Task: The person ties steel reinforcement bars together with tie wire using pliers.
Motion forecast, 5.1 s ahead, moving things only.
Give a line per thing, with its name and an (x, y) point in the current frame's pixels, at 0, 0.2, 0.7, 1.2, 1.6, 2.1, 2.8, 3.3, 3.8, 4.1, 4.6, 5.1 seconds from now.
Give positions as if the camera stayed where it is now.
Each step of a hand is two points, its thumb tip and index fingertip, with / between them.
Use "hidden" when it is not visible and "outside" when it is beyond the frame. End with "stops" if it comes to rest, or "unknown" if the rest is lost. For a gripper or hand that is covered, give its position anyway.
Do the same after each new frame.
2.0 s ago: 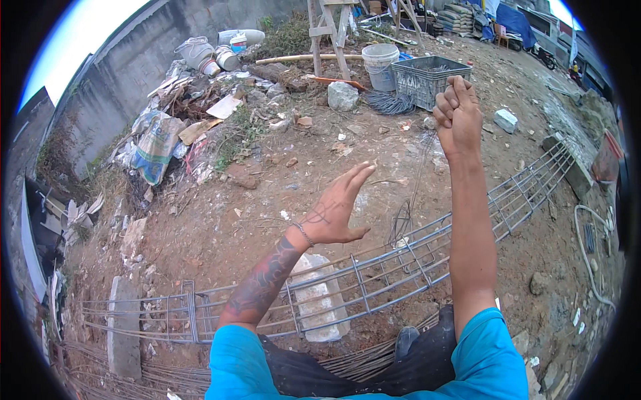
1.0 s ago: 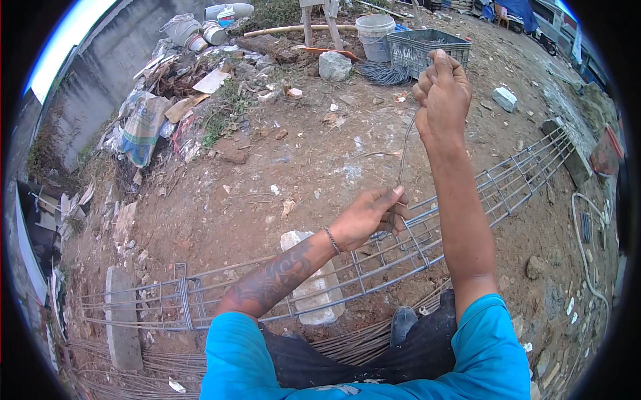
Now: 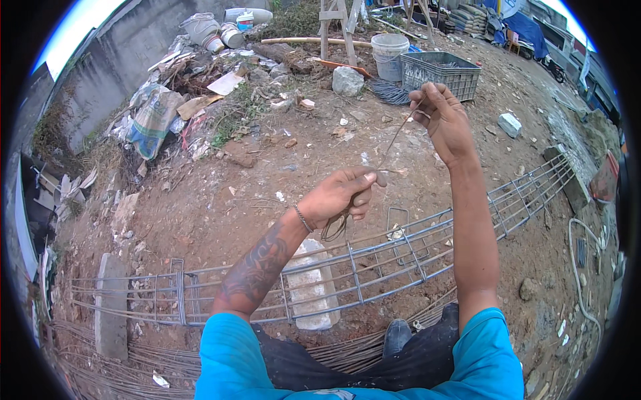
coiled tie wire: (366, 190) (364, 183) (353, 189) (366, 149) (373, 148) (370, 142) (356, 186) (379, 153) (371, 188) (368, 163) (346, 193) (347, 208)
left hand: (374, 174)/(382, 183) (366, 174)/(380, 186) (362, 159)/(377, 169) (365, 162)/(360, 160) (367, 153)/(371, 156) (365, 159)/(361, 156) (370, 153)/(377, 165) (372, 162)/(371, 159) (381, 167)/(382, 182) (378, 167)/(375, 161) (366, 156)/(374, 161) (370, 163)/(376, 164)
right hand: (432, 87)/(425, 89) (425, 102)/(411, 99) (392, 120)/(379, 115) (370, 128)/(369, 133) (378, 128)/(369, 120) (394, 111)/(391, 112) (420, 107)/(410, 98) (408, 120)/(407, 120) (439, 116)/(427, 109) (417, 111)/(412, 113) (416, 114)/(403, 111) (406, 99)/(396, 99)

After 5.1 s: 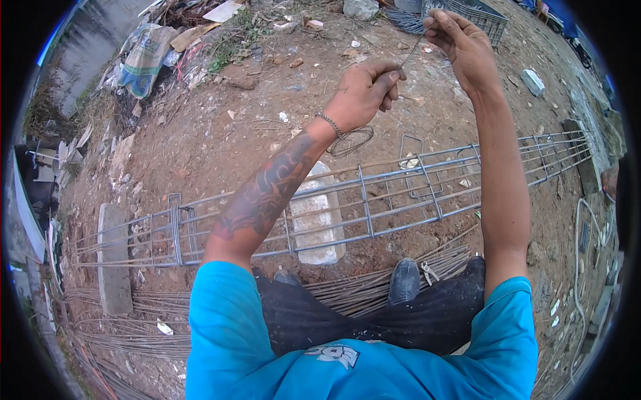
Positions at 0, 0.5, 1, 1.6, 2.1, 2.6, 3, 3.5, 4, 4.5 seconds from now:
coiled tie wire: (366, 125) (327, 139) (326, 146) (326, 154) (256, 204) hidden hidden hidden hidden hidden
rectangular steel stirrup: hidden hidden hidden hidden hidden hidden hidden (204, 234) (199, 231) (223, 232)
bunch of steel stirrups: (175, 232) (175, 232) (178, 232) (183, 237) (190, 236) (190, 234) (193, 235) (191, 236) (188, 241) (186, 237)
left hand: (396, 76)/(402, 79) (336, 89)/(345, 89) (186, 198)/(184, 197) (187, 258)/(184, 253) (185, 248)/(184, 254) (167, 249)/(165, 250) (191, 237)/(189, 219) (195, 243)/(188, 222) (197, 232)/(190, 207) (215, 248)/(219, 198)
right hand: (442, 13)/(430, 12) (339, 10)/(326, 6) unknown

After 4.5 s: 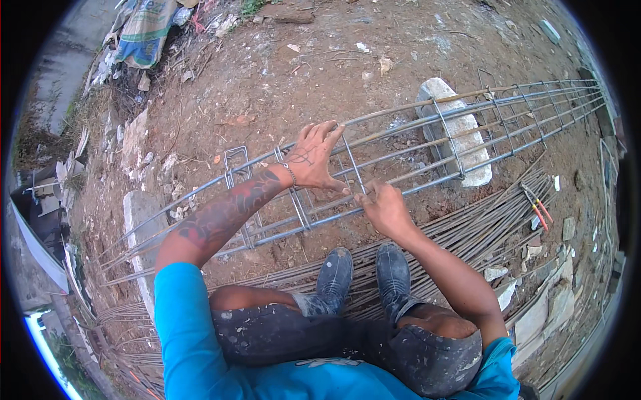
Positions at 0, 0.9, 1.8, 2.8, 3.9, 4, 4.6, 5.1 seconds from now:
rectangular steel stirrup: (354, 168) (347, 162) (350, 167) (353, 171) (351, 165) (352, 164) (354, 162) (371, 157)
left hand: (343, 194)/(337, 125) (361, 201)/(343, 138) (357, 170)/(331, 121) (358, 166)/(332, 119) (319, 183)/(309, 157) (317, 178)/(309, 157) (325, 157)/(317, 151) (339, 157)/(324, 144)
right hand: (360, 197)/(369, 194) (390, 201)/(423, 153) (365, 211)/(373, 211) (363, 209)/(374, 201) (366, 206)/(364, 199) (367, 205)/(364, 199) (368, 202)/(367, 198) (382, 197)/(376, 192)

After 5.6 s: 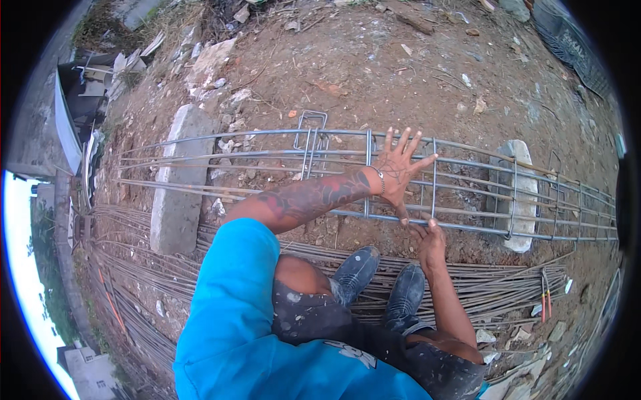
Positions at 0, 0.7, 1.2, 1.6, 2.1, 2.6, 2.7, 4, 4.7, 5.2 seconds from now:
left hand: (403, 221)/(437, 155) (394, 222)/(431, 157) (404, 216)/(431, 151) (403, 198)/(411, 131) (395, 207)/(425, 147) (394, 204)/(419, 153) (395, 206)/(421, 154) (452, 159)/(436, 148) (446, 167)/(441, 139) (429, 204)/(444, 143)
right hand: (431, 220)/(423, 215) (422, 220)/(416, 217) (425, 218)/(419, 218) (402, 227)/(406, 217) (401, 229)/(411, 218) (432, 198)/(439, 189) (436, 201)/(443, 191) (421, 217)/(425, 214) (425, 254)/(467, 233) (435, 238)/(483, 209)

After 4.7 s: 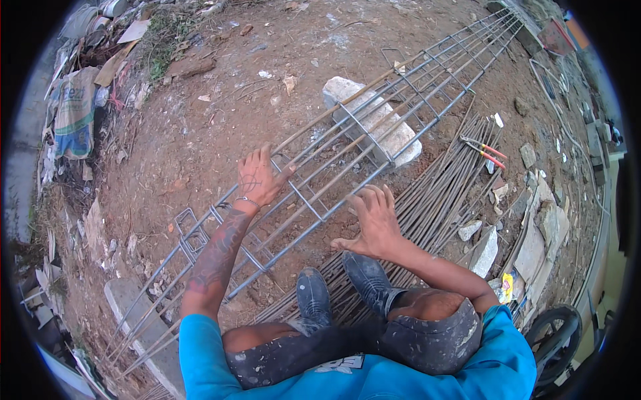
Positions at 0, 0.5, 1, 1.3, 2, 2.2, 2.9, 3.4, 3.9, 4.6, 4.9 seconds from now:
coiled tie wire: hidden hidden hidden hidden hidden hidden (342, 218) (337, 215) (328, 220) stops
left hand: (290, 168)/(269, 152) (303, 208)/(269, 155) (305, 205)/(270, 152) (297, 204)/(267, 152) (286, 202)/(265, 155) (290, 200)/(267, 158) (318, 204)/(320, 193) (322, 198)/(316, 193) (318, 206)/(310, 204) (318, 259)/(318, 250) (306, 250)/(304, 240)
right hand: (336, 245)/(355, 196) (332, 226)/(348, 165) (332, 223)/(348, 162) (331, 221)/(351, 170) (389, 230)/(391, 220) (391, 222)/(390, 216) (337, 214)/(334, 215) (337, 216)/(339, 210) (326, 224)/(329, 214) (325, 225)/(322, 222) (322, 229)/(320, 220)

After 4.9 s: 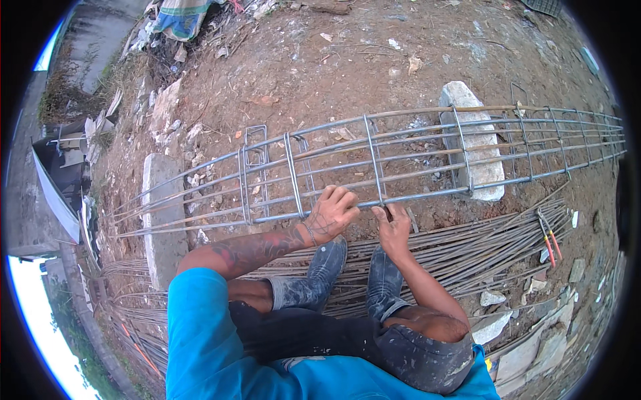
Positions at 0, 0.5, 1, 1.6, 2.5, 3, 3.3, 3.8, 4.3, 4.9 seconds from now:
coiled tie wire: (384, 208) (381, 205) (379, 205) (376, 204) (379, 198) (380, 202) (383, 203) (385, 206) (355, 241) (334, 263)
left hand: (351, 218)/(355, 209) (378, 190)/(377, 204) (371, 195)/(365, 201) (364, 190)/(362, 195) (373, 195)/(367, 194) (375, 200)/(373, 199) (382, 207)/(380, 202) (381, 210)/(382, 202) (389, 222)/(391, 207) (372, 215)/(381, 206)
right hand: (376, 209)/(380, 200) (379, 206)/(381, 198) (376, 205)/(380, 195) (376, 205)/(382, 194) (383, 191)/(381, 193) (383, 185)/(378, 190) (383, 185)/(379, 190) (389, 207)/(386, 206) (397, 222)/(388, 225) (390, 203)/(382, 210)

